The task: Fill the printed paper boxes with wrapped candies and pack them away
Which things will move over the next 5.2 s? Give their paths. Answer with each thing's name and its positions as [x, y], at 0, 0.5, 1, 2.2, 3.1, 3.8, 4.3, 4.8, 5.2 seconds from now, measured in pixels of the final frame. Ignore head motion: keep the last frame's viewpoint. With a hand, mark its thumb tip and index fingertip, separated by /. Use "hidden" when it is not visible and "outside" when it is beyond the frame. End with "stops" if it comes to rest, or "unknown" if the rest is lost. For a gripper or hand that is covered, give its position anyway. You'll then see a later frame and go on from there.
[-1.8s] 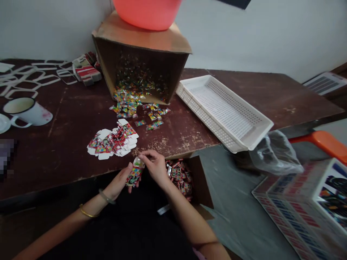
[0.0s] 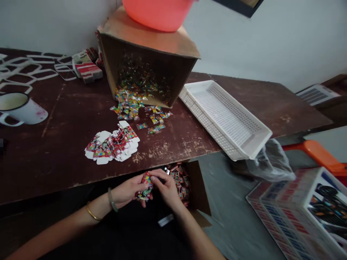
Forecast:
printed paper candy box: [128, 133] [128, 133] [121, 166] [131, 187] [127, 215] [124, 220] [122, 217] [100, 175] [129, 170]
wrapped candy: [153, 131] [153, 131] [153, 131] [153, 131] [153, 131] [153, 131] [153, 131] [149, 143] [143, 174]
left hand: [152, 184]/[157, 176] [129, 177]/[135, 172] [119, 167]/[130, 161] [140, 197]/[137, 192] [125, 208]/[127, 199] [126, 205]/[134, 198] [125, 215]/[135, 195] [106, 180]/[104, 177] [136, 175]/[136, 165]
right hand: [154, 176]/[150, 173] [147, 146]/[141, 135] [134, 177]/[127, 171] [130, 195]/[130, 190] [137, 200]/[135, 199] [127, 206]/[123, 203] [136, 199]/[127, 195] [149, 152]/[151, 140] [150, 172]/[145, 169]

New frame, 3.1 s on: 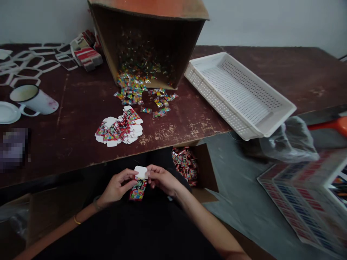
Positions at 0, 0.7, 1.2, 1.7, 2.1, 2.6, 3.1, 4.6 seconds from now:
printed paper candy box: [138, 187] [136, 191] [133, 188] [111, 155] [137, 150] [135, 158] [139, 159] hidden
wrapped candy: [157, 114] [157, 114] [157, 114] [154, 126] [149, 153] hidden hidden hidden
left hand: [136, 182]/[137, 175] [136, 179]/[144, 174] [136, 187]/[144, 172] [116, 158]/[115, 157] [143, 154]/[143, 147] [134, 149]/[142, 155] [141, 156]/[147, 155] [133, 139]/[136, 136]
right hand: [146, 174]/[145, 175] [137, 179]/[133, 177] [144, 174]/[136, 171] [155, 135]/[156, 124] [156, 151]/[152, 149] [144, 148]/[143, 148] [143, 151]/[139, 149] [141, 122]/[134, 117]

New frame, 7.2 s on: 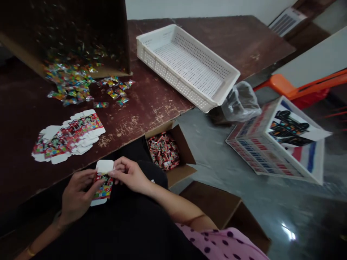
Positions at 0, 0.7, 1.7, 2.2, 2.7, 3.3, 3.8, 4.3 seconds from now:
printed paper candy box: [102, 185] [95, 204] [78, 209] [81, 160] [99, 164] [100, 172] [109, 172] [150, 146]
wrapped candy: [123, 102] [123, 102] [123, 102] [120, 146] hidden hidden hidden hidden
left hand: [103, 179]/[94, 175] [95, 189]/[100, 174] [80, 206]/[87, 192] [76, 160]/[86, 155] [103, 161]/[109, 152] [98, 163]/[109, 164] unknown
right hand: [108, 175]/[111, 168] [91, 195]/[91, 197] [100, 146]/[88, 150] [116, 150]/[111, 146] [102, 153]/[98, 155] [106, 167]/[100, 159] [110, 165]/[105, 160] [153, 141]/[148, 138]

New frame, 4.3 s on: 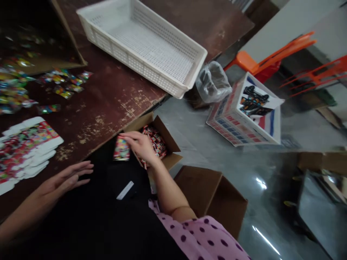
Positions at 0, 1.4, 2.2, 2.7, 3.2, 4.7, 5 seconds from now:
printed paper candy box: [44, 133] hidden hidden [76, 221] [71, 216] [57, 193] [59, 188]

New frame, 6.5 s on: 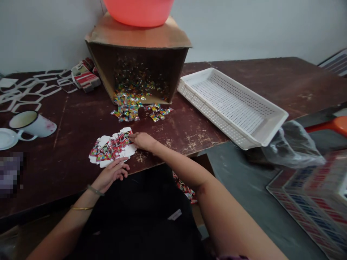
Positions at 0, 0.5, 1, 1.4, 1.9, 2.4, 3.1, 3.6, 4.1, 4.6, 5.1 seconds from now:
printed paper candy box: [127, 138] [134, 140] [141, 191] [148, 193] [146, 206] [135, 217] [124, 214] [130, 177] [129, 167] [134, 180] [137, 178]
left hand: [125, 165]/[128, 159] [127, 165]/[132, 163] [144, 191]/[140, 178] [151, 193]/[144, 189] [141, 201]/[142, 186] [135, 201]/[139, 189] [124, 215]/[135, 196] [133, 179]/[137, 176] [135, 169]/[134, 161] [138, 176]/[141, 173] [138, 174]/[142, 171]
right hand: [134, 144]/[130, 141] [134, 144]/[135, 144] [137, 184]/[138, 177] [149, 187]/[147, 186] [153, 192]/[148, 194] [135, 204]/[131, 206] [146, 146]/[143, 145] [157, 140]/[158, 130] [151, 170]/[146, 165] [140, 166]/[138, 169] [136, 177]/[132, 173]

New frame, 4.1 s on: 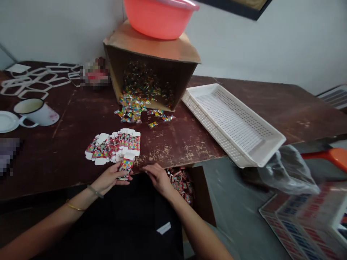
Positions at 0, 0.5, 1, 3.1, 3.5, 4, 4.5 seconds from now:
printed paper candy box: [125, 168] [129, 181] [132, 180] hidden hidden hidden hidden
printed paper candy box: [134, 143] [134, 143] [134, 143] [134, 190] [130, 196] [126, 215] [123, 216]
left hand: [130, 171]/[130, 163] [132, 178]/[135, 175] [132, 176]/[136, 174] [135, 201]/[138, 195] [135, 187]/[134, 180] [126, 209]/[132, 200] [123, 211]/[133, 193]
right hand: [146, 174]/[142, 169] [136, 168]/[133, 171] [130, 179]/[127, 174] [132, 198]/[133, 194] [138, 189]/[139, 176] [130, 211]/[130, 205] [127, 205]/[122, 205]

